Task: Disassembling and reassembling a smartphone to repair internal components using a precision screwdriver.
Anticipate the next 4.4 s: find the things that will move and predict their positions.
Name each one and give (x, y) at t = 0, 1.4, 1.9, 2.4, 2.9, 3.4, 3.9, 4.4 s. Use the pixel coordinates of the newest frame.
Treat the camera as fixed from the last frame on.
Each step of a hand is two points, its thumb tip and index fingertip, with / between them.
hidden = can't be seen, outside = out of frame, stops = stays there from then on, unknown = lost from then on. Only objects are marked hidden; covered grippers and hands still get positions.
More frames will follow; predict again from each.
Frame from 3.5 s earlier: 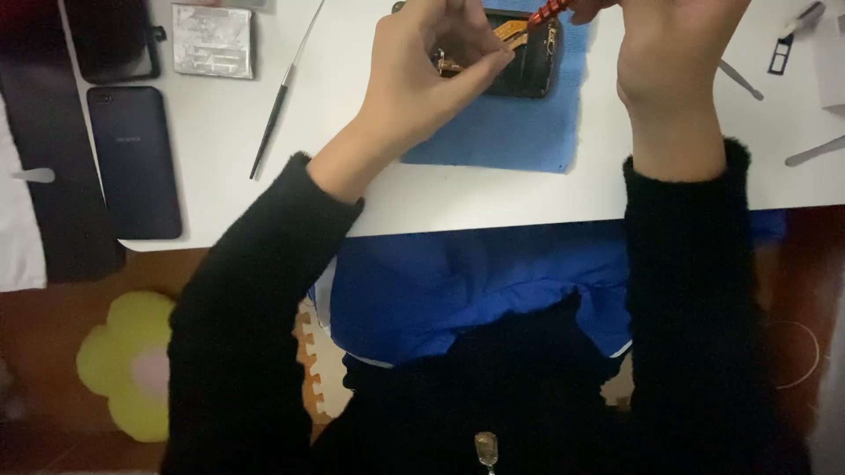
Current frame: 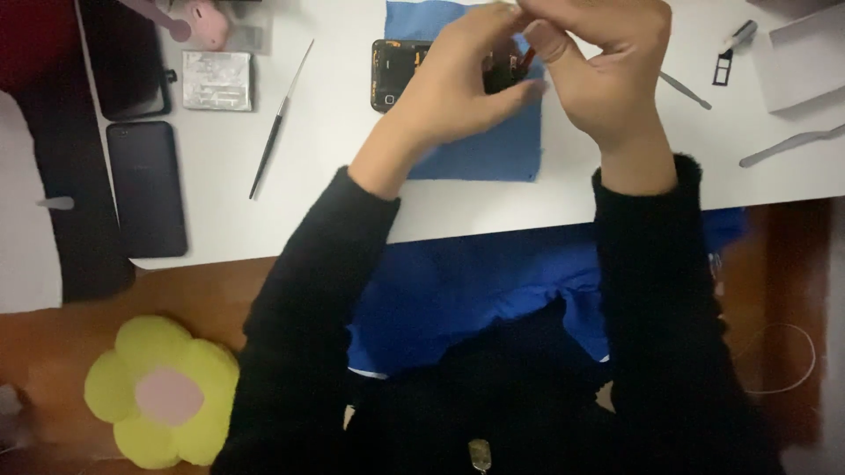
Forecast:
red precision screwdriver: (531, 53) hidden hidden hidden outside outside outside (566, 0)
left hand: (546, 76)/(544, 35) (521, 85)/(545, 42) (544, 79)/(537, 40) (522, 126)/(520, 34) (520, 122)/(513, 41) (517, 73)/(510, 18) (509, 52)/(511, 39) (509, 46)/(515, 36)
right hand: (526, 30)/outside (512, 32)/(503, 14) (514, 33)/(500, 18) unknown

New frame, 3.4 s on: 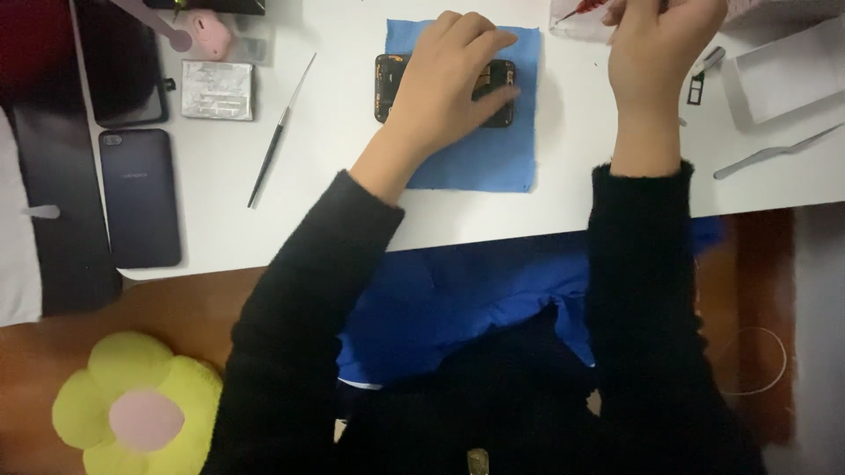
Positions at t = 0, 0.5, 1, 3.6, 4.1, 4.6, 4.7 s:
red precision screwdriver: (590, 4) (569, 17) (561, 24) (554, 36) (542, 45) (538, 46) (533, 47)
left hand: (515, 89)/(510, 38) (509, 69)/(512, 57) (509, 64)/(516, 55) (510, 68)/(502, 38) (504, 75)/(499, 50) (490, 39)/(493, 24) (479, 28)/(487, 21)
right hand: outside outside outside/(583, 16) outside/(588, 17) (557, 25)/(552, 30) (554, 19)/(548, 17) (547, 19)/(544, 11)

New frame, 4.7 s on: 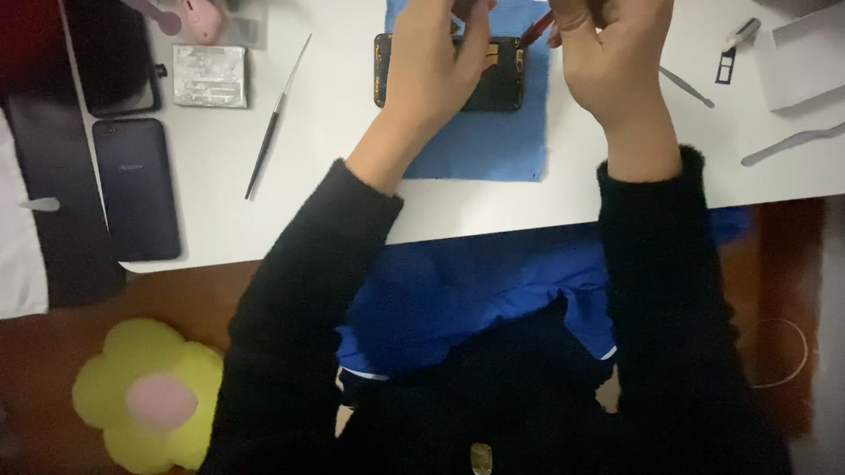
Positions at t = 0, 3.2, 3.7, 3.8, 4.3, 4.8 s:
red precision screwdriver: (541, 24) hidden (523, 29) stops
left hand: (482, 3)/outside (540, 55)/(526, 4) (513, 50)/outside (513, 58)/outside (542, 56)/(533, 12) (527, 43)/(533, 5)

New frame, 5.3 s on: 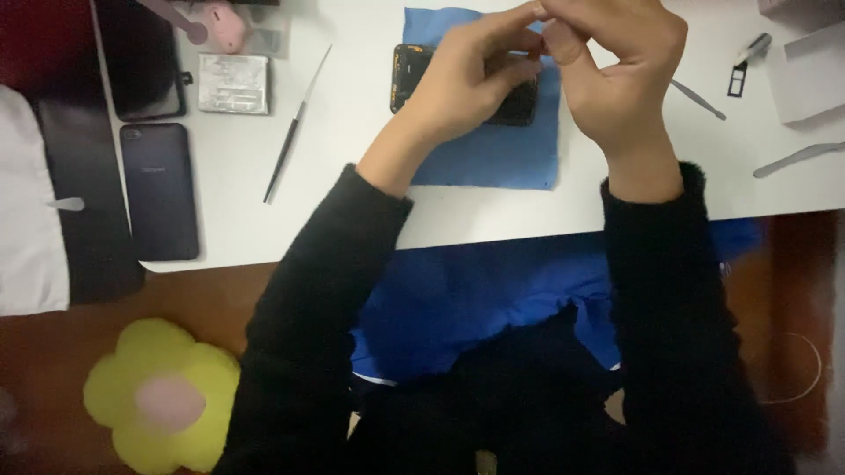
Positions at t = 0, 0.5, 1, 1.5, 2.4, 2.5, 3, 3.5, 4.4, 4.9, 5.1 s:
red precision screwdriver: (539, 44) (533, 56) (557, 41) (546, 25) (580, 23) (578, 24) (576, 24) (566, 33) (555, 31) (548, 36) (546, 38)
left hand: (541, 63)/(555, 14) (554, 77)/(548, 4) (474, 54)/(519, 5) (483, 39)/outside (542, 80)/(531, 73) (541, 79)/(534, 73) (539, 74)/(530, 76) (537, 75)/(528, 77) (506, 76)/(522, 74) stops
right hand: (545, 22)/(534, 9) (543, 25)/(533, 8) (562, 2)/(557, 19) (541, 17)/(539, 29) outside/(593, 3) outside/(590, 14) outside/(591, 8) (588, 1)/(577, 23) (542, 28)/(548, 38) (533, 39)/(543, 44) (528, 42)/(540, 48)

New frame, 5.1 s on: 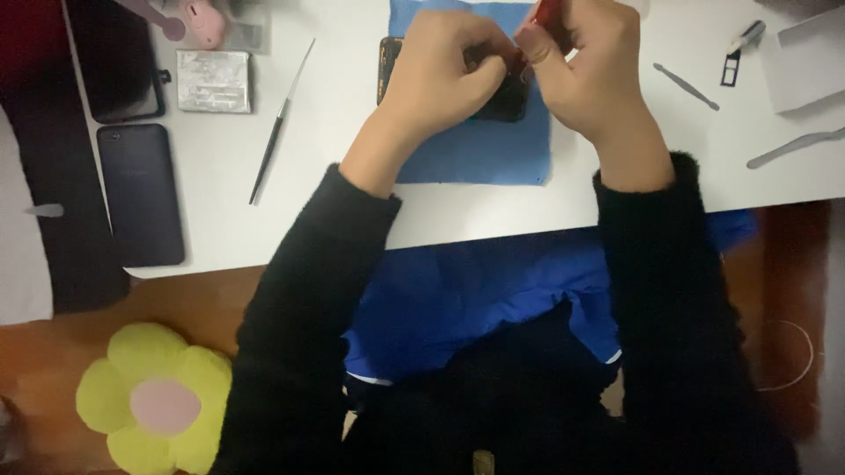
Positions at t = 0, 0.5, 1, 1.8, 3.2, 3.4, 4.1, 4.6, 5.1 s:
red precision screwdriver: (536, 26) (533, 26) (480, 64) (527, 43) (533, 52) stops
left hand: (496, 62)/(512, 70) (529, 69)/(517, 69) (534, 74)/(513, 83) (538, 72)/(558, 37) (519, 71)/(551, 3) (550, 76)/(546, 25) (525, 76)/outside (533, 83)/(522, 22) (541, 74)/(515, 26)
right hand: (517, 31)/(530, 37) (527, 26)/(541, 11) (520, 54)/(521, 17) (531, 29)/(530, 25) (540, 24)/(537, 16) (538, 22)/(532, 13) (540, 21)/(540, 15) (540, 27)/(539, 17) (535, 30)/(536, 16)

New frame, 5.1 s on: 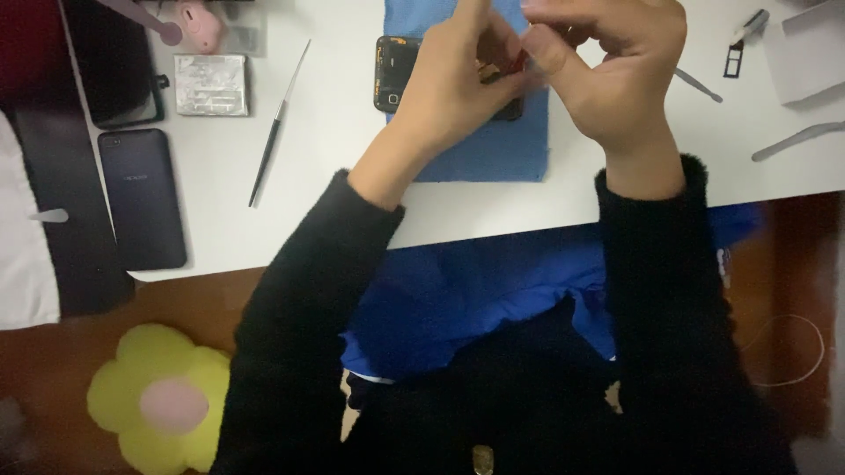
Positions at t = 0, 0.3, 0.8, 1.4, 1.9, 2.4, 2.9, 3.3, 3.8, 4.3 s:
red precision screwdriver: (523, 53) (524, 47) (521, 49) (543, 16) outside outside outside outside (567, 4) (561, 9)
left hand: (538, 72)/(510, 25) (539, 79)/(534, 13) (543, 66)/outside (531, 107)/outside (526, 107)/(508, 19) (527, 102)/(508, 14) (525, 52)/(523, 21) (513, 23)/(520, 24) (525, 30)/(519, 38) (527, 39)/(514, 41)

